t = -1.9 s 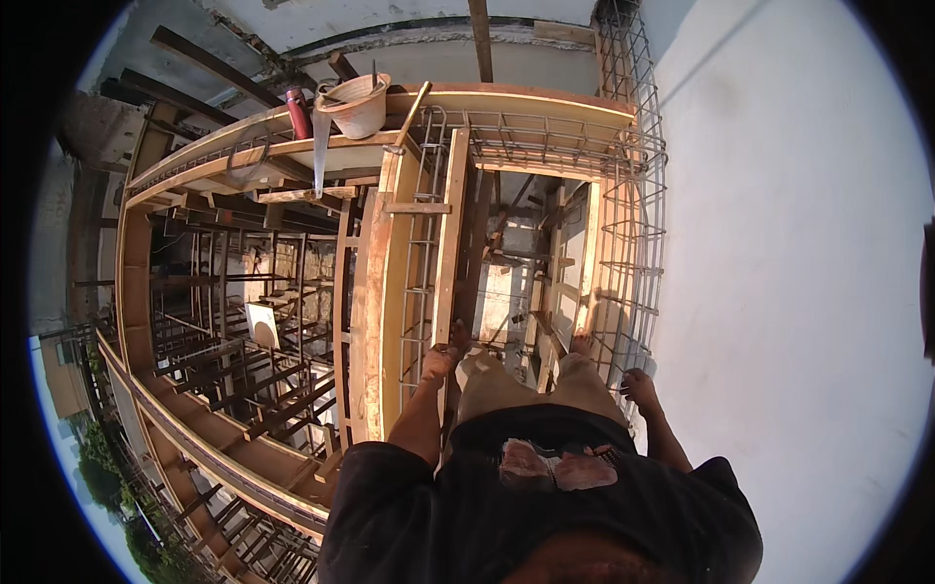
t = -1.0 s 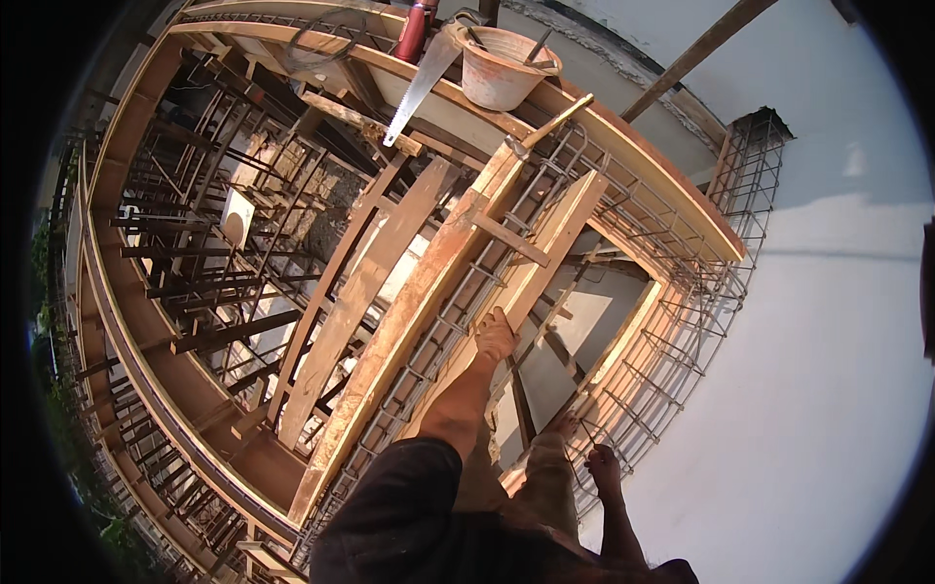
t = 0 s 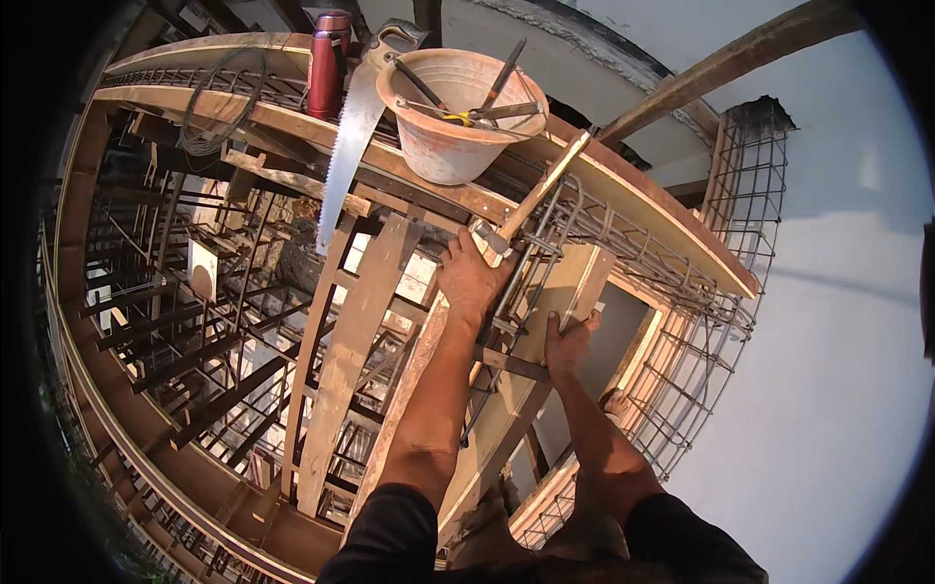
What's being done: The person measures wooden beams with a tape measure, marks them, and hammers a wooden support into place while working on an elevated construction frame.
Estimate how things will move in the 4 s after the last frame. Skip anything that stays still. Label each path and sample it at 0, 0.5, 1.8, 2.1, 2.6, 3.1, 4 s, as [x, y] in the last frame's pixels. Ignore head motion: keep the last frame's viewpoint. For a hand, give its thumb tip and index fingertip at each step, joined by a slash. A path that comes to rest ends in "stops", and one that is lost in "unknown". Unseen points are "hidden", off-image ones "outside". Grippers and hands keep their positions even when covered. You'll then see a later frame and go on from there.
black tape measure with yellow blade: hidden [474, 146] [675, 186] [660, 377] [636, 411] [619, 425] [712, 558]
left hand: [509, 262]/[465, 239] [490, 266]/[464, 243] [498, 249]/[461, 232] [495, 245]/[463, 235] [479, 281]/[460, 268] [631, 418]/[621, 412] [569, 247]/[571, 251]
right hand: [553, 313]/[594, 306] [576, 294]/[604, 268] [703, 159]/[684, 143] [682, 358]/[664, 354] [660, 402]/[642, 391] [637, 429]/[639, 403] outside

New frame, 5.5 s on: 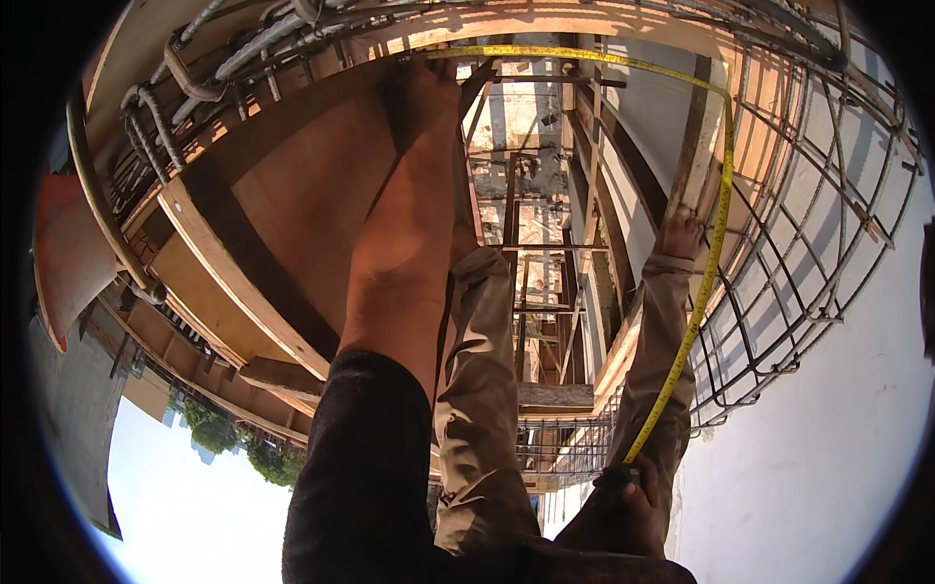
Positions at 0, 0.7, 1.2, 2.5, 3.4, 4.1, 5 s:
black tape measure with yellow blade: [622, 479] [667, 435] [691, 434] [696, 430] [693, 432] stops
left hand: [409, 58]/[414, 48] [402, 59]/[412, 47] [389, 54]/[398, 44] [419, 62]/[405, 58] [383, 59]/[391, 52] [400, 63]/[405, 57] [376, 62]/[383, 54]
right hand: [630, 485]/[629, 456] [659, 443]/[670, 417] [671, 439]/[703, 407] stops

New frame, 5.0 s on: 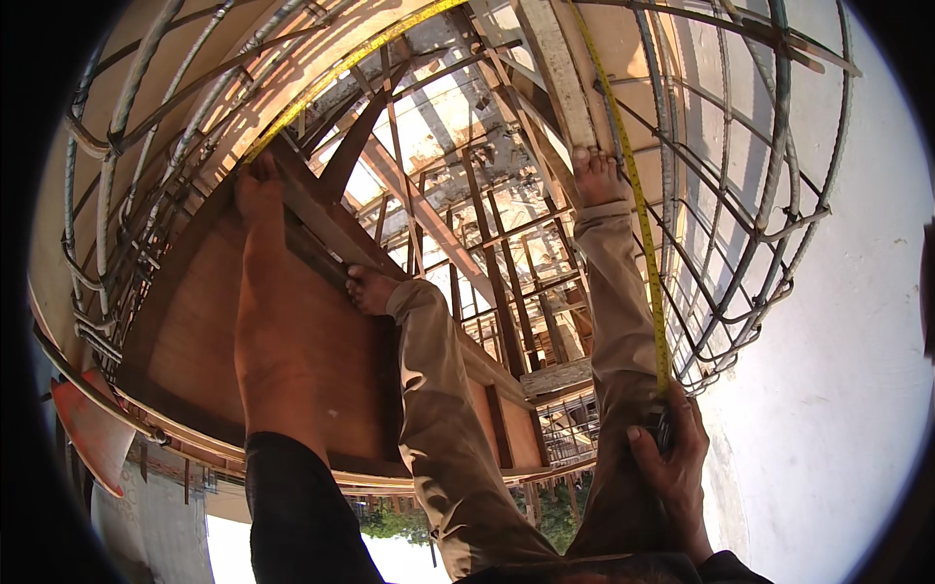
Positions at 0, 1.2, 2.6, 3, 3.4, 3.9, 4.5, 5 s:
left hand: [243, 165]/[248, 153] [247, 164]/[249, 151] [235, 170]/[238, 163] [250, 164]/[252, 157] [248, 169]/[249, 160] [275, 154]/[266, 155] [245, 162]/[249, 153] [245, 163]/[249, 157]

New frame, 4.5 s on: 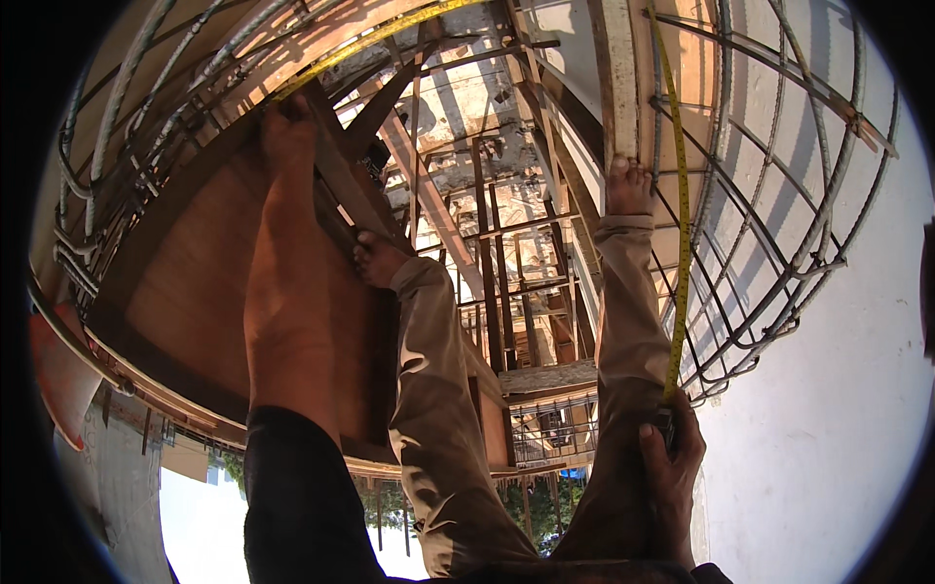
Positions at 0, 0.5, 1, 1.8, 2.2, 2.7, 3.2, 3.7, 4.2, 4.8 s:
black tape measure with yellow blade: [663, 425] [664, 423] [663, 425] [659, 428] [654, 427] [650, 429] [651, 428] [655, 427] [691, 448] outside
left hand: [269, 101]/[275, 94] [268, 103]/[274, 97] [299, 96]/[287, 97] [266, 107]/[276, 94] [274, 107]/[278, 98] [260, 113]/[268, 100] [258, 111]/[267, 96] [265, 107]/[268, 98] [241, 130]/[245, 114] [163, 454]/[167, 452]
right hand: [647, 430]/[673, 390] [646, 430]/[672, 390] [648, 430]/[670, 391] [645, 431]/[671, 390] [640, 432]/[671, 389] [641, 433]/[670, 391] [640, 431]/[670, 389] [643, 432]/[670, 389] [677, 449]/[694, 404] [753, 479]/[768, 449]

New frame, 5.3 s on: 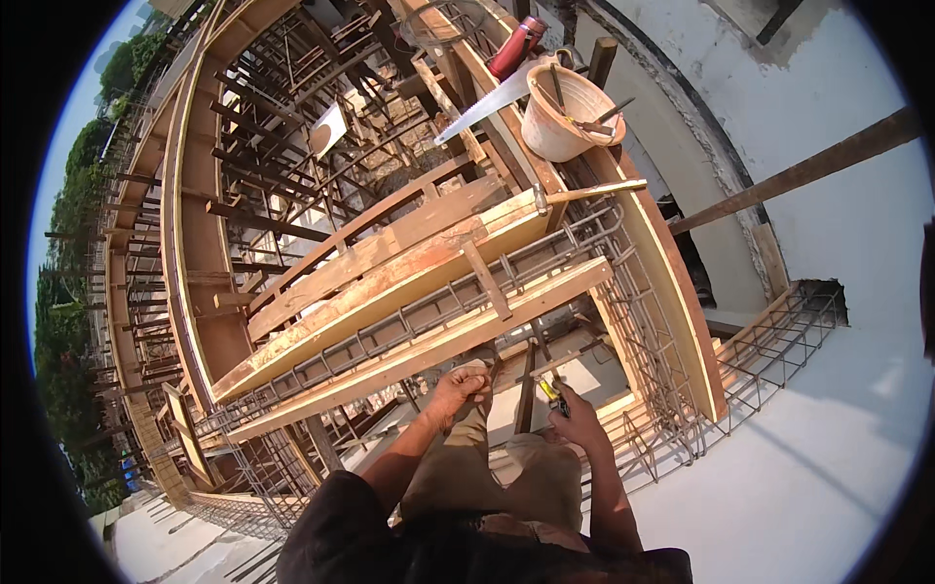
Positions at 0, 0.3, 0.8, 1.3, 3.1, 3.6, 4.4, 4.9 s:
black tape measure with yellow blade: [558, 403] [467, 277] [402, 248] [419, 229] [302, 291] [287, 370] [282, 474] [263, 466]
left hand: [476, 371]/[479, 377] [341, 380]/[345, 394] [324, 390]/[331, 407] [327, 384]/[335, 405] [275, 408]/[282, 427] [274, 408]/[283, 422] [285, 474]/[288, 472] [288, 507]/[291, 500]
right hand: [551, 417]/[553, 389] [451, 289]/[461, 264] [390, 254]/[397, 226] [401, 240]/[416, 212] [293, 301]/[307, 281] [295, 290]/[309, 278] [283, 483]/[280, 473] [278, 467]/[279, 456]

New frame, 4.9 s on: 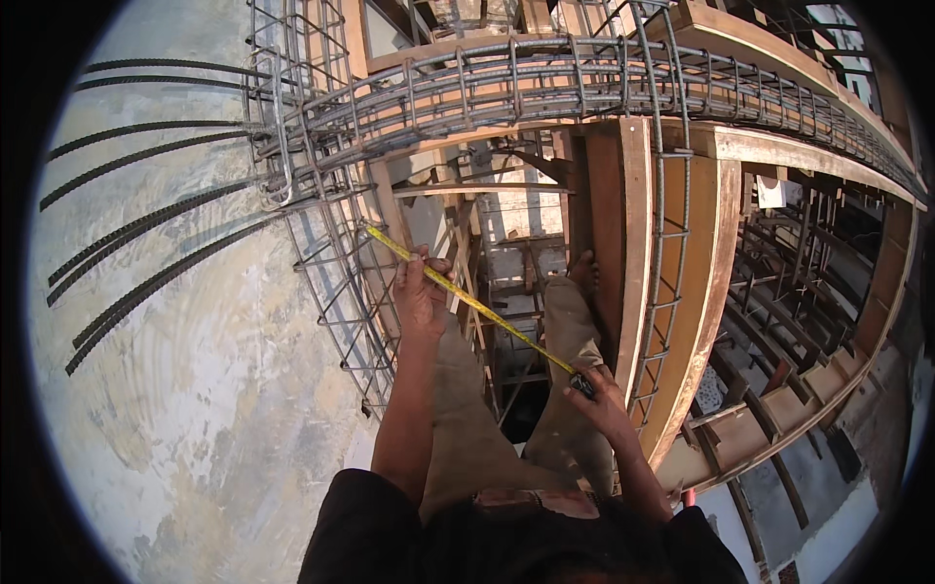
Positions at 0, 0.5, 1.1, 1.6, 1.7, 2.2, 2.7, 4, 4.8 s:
black tape measure with yellow blade: [583, 385] [649, 551] [566, 418] [513, 385] [509, 385] [499, 372] [507, 368] [527, 387] [524, 400]
left hand: [411, 255]/[427, 249] [281, 170]/[289, 163] [350, 199]/[348, 202] [411, 187]/[410, 185] [415, 179]/[416, 174] [420, 159]/[421, 157] [409, 158]/[407, 156] [395, 152]/[399, 147] [388, 161]/[393, 156]
right hand: [567, 394]/[576, 366] [650, 556]/[654, 544] [580, 413]/[569, 407] [517, 382]/[525, 375] [509, 388]/[519, 382] [506, 393]/[517, 383] [504, 392]/[521, 382] [508, 396]/[529, 387] [509, 397]/[525, 389]

